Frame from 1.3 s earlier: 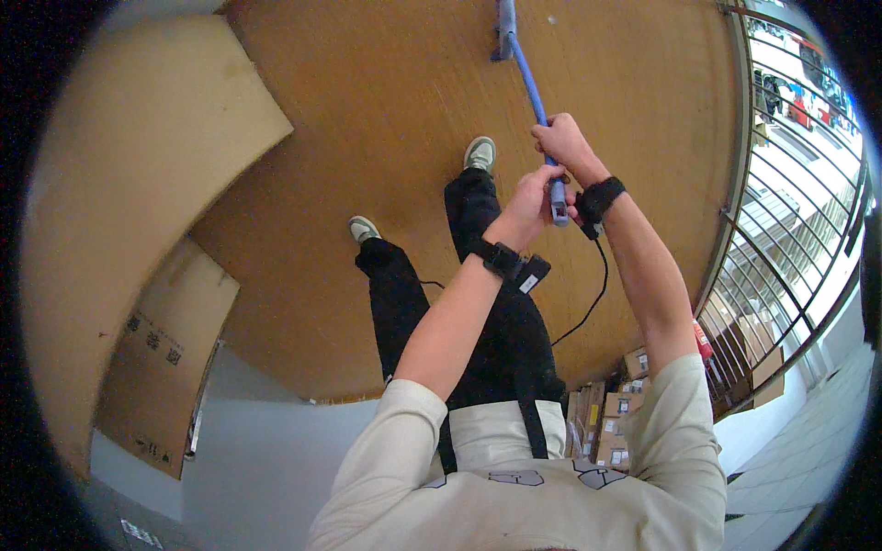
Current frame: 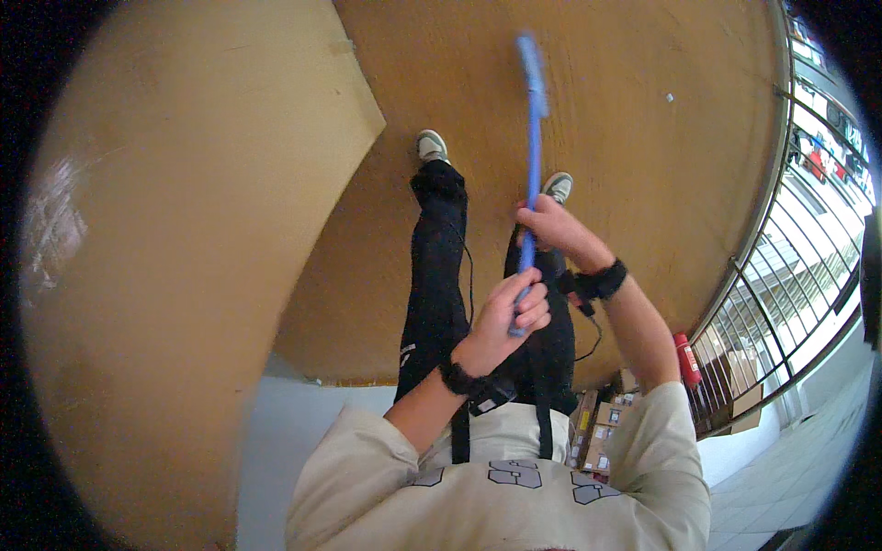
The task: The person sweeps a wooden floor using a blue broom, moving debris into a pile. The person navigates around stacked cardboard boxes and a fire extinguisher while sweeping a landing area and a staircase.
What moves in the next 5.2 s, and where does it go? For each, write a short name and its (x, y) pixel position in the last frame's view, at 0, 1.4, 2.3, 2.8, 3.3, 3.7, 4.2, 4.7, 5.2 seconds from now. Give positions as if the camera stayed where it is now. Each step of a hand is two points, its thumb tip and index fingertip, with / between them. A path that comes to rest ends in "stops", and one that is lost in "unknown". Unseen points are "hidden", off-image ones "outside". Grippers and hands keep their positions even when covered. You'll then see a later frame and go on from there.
blue broom: (535, 158) (430, 118) (381, 51) (458, 24) (424, 41) (571, 44) (751, 104) (718, 205) (733, 44)
left hand: (535, 268)/(540, 281) (537, 167)/(551, 182) (455, 92)/(475, 113) (517, 79)/(528, 104) (490, 110)/(501, 133) (627, 107)/(630, 127) (765, 163)/(758, 171) (722, 205)/(716, 215) (741, 20)/(738, 24)
right hand: (520, 213)/(518, 215) (471, 159)/(476, 171) (409, 82)/(425, 99) (482, 59)/(489, 77) (438, 83)/(451, 108) (573, 83)/(577, 102) (735, 122)/(729, 130) (685, 203)/(679, 208) (696, 17)/(690, 15)

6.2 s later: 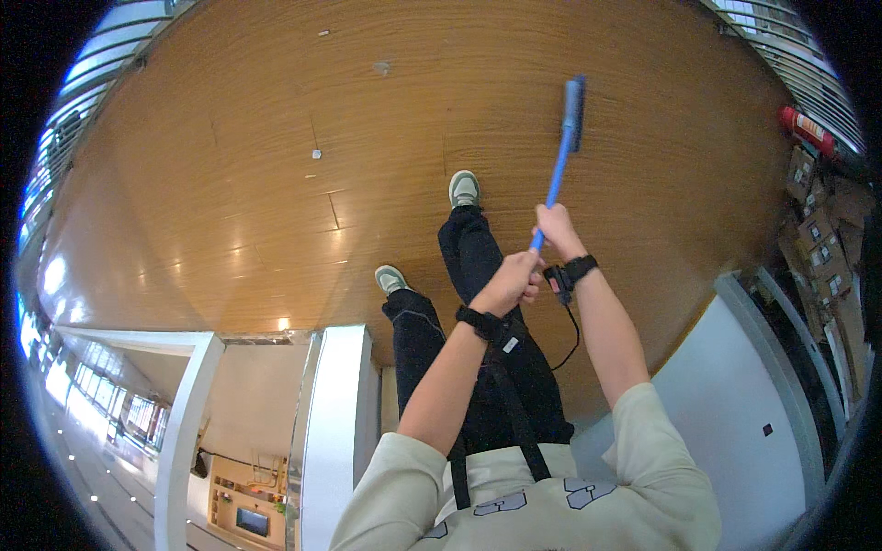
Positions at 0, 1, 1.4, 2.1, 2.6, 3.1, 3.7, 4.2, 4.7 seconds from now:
blue broom: (558, 172) (486, 145) (594, 90) (446, 68) (426, 34) (669, 75) (566, 39) (337, 67) (195, 118)
left hand: (531, 250)/(537, 266) (449, 283)/(461, 302) (559, 153)/(555, 182) (386, 178)/(401, 200) (404, 167)/(426, 198) (648, 118)/(641, 140) (519, 88)/(530, 111) (277, 189)/(297, 201) (198, 224)/(216, 231)
right hand: (537, 208)/(536, 223) (466, 210)/(464, 240) (566, 126)/(566, 143) (408, 156)/(413, 164) (414, 112)/(416, 147) (638, 104)/(636, 120) (522, 94)/(521, 102) (345, 161)/(350, 160) (234, 165)/(246, 182)

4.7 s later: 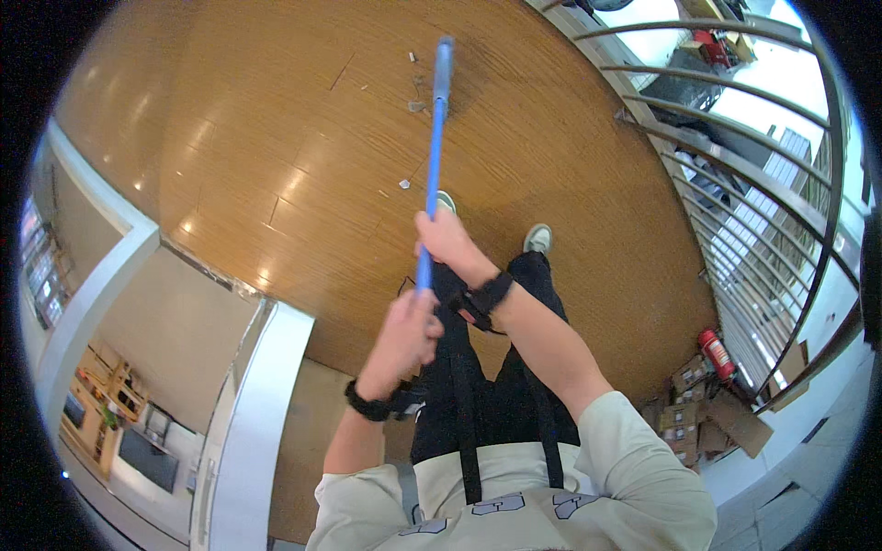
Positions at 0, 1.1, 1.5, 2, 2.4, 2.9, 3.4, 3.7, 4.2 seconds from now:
blue broom: (436, 152) (434, 125) (360, 210) (382, 376) (380, 353) (299, 239) (345, 131) (416, 186) (229, 178)
left hand: (427, 293)/(435, 307) (445, 240)/(468, 248) (413, 310)/(438, 309) (414, 394)/(425, 390) (399, 351)/(406, 350) (339, 224)/(358, 220) (445, 261)/(456, 269) (400, 257)/(413, 269) (237, 243)/(249, 255)
right hand: (420, 215)/(421, 239) (439, 177)/(453, 195) (394, 224)/(416, 237) (412, 379)/(426, 376) (408, 343)/(418, 343) (337, 229)/(353, 230) (403, 215)/(412, 236) (415, 223)/(415, 241) (252, 219)/(259, 233)

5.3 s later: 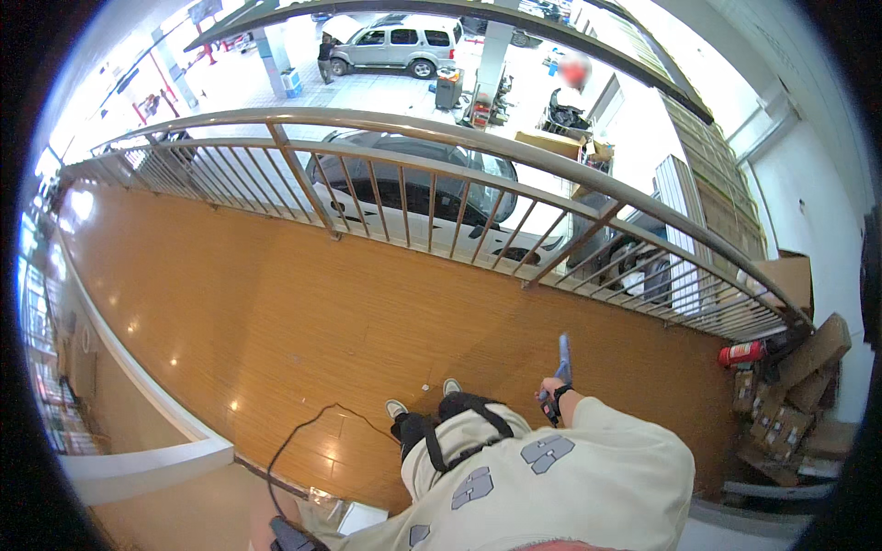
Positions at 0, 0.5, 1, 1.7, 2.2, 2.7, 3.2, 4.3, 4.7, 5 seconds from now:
blue broom: (564, 364) (525, 360) (501, 344) (520, 369) (502, 351) (494, 356) (494, 376) (440, 401) (380, 385) (336, 377)
small white crumpled scrap: (426, 387) (426, 387) (426, 387) (426, 387) (426, 387) (426, 387) (426, 387) (426, 387) (405, 376) (354, 368)
left hand: (323, 545)/(301, 543) outside unknown
right hand: (540, 390)/(538, 391) (524, 372)/(522, 375) (509, 367)/(511, 371) (522, 381)/(521, 382) (511, 366)/(514, 370) (502, 367)/(506, 370) (499, 394)/(501, 395) (425, 435)/(423, 441) (360, 423)/(361, 430) (317, 417)/(321, 422)

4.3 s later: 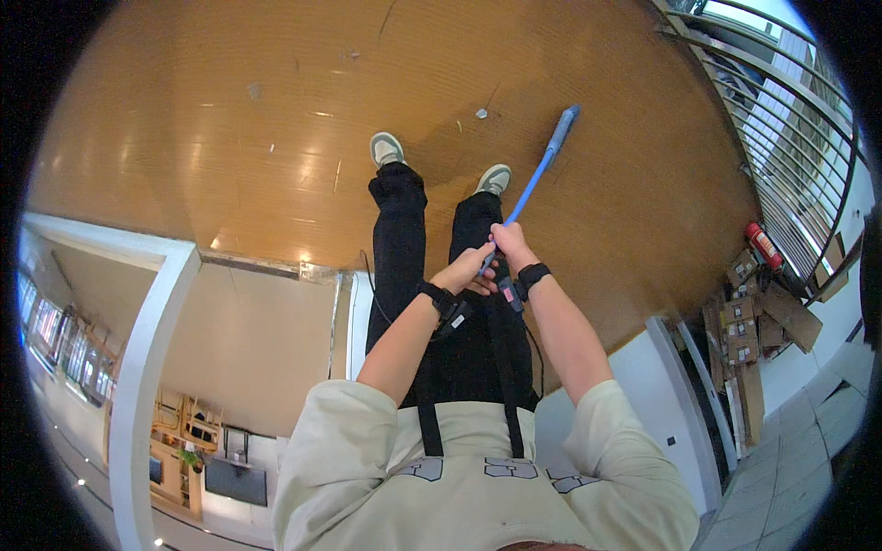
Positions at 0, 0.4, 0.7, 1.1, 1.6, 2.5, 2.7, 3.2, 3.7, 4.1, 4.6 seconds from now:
blue broom: (535, 179) (436, 147) (340, 141) (403, 134) (450, 76) outside (399, 22) (141, 108) (82, 122) (118, 67) (185, 157)
small white crumpled scrap: (481, 113) (457, 106) (362, 93) (301, 72) stops
left hand: (492, 242)/(494, 264) (385, 243)/(391, 267) (297, 266)/(314, 291) (407, 292)/(418, 321) (420, 158)/(429, 186) (319, 112)/(333, 156) (361, 119)/(363, 156) (123, 195)/(130, 210) (74, 196)/(82, 208) (71, 126)/(76, 121) (147, 89)/(159, 47)
right hand: (493, 225)/(489, 236) (391, 221)/(395, 234) (310, 235)/(320, 241) (401, 245)/(403, 248) (433, 147)/(435, 159) (345, 93)/(352, 94) (394, 108)/(396, 120) (162, 166)/(165, 174) (107, 161)/(111, 166) (113, 113)/(122, 98) (213, 112)/(216, 91)

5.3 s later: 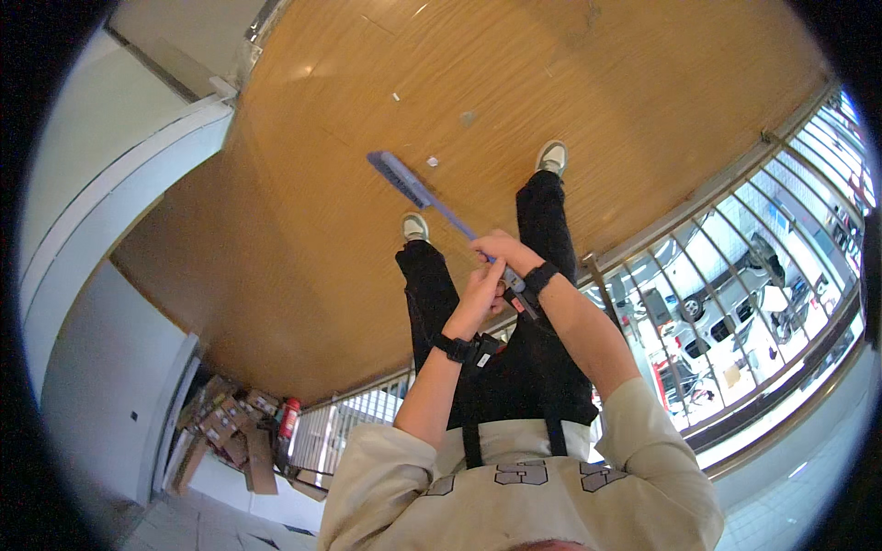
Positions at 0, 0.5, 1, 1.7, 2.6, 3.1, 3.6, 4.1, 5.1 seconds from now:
blue broom: (446, 215) (661, 130) (531, 128) (467, 101) (549, 3) (307, 93) outside outside outside
left hand: (502, 258)/(503, 282) (722, 226)/(718, 231) (647, 265)/(648, 278) (566, 154)/(575, 173) (683, 122)/(681, 152) (379, 105)/(388, 129) outside/(622, 7) unknown
right hand: (470, 247)/(482, 257) (681, 180)/(689, 197) (584, 211)/(593, 227) (512, 136)/(526, 150) (611, 71)/(629, 97) (350, 117)/(368, 124) outside outside outside

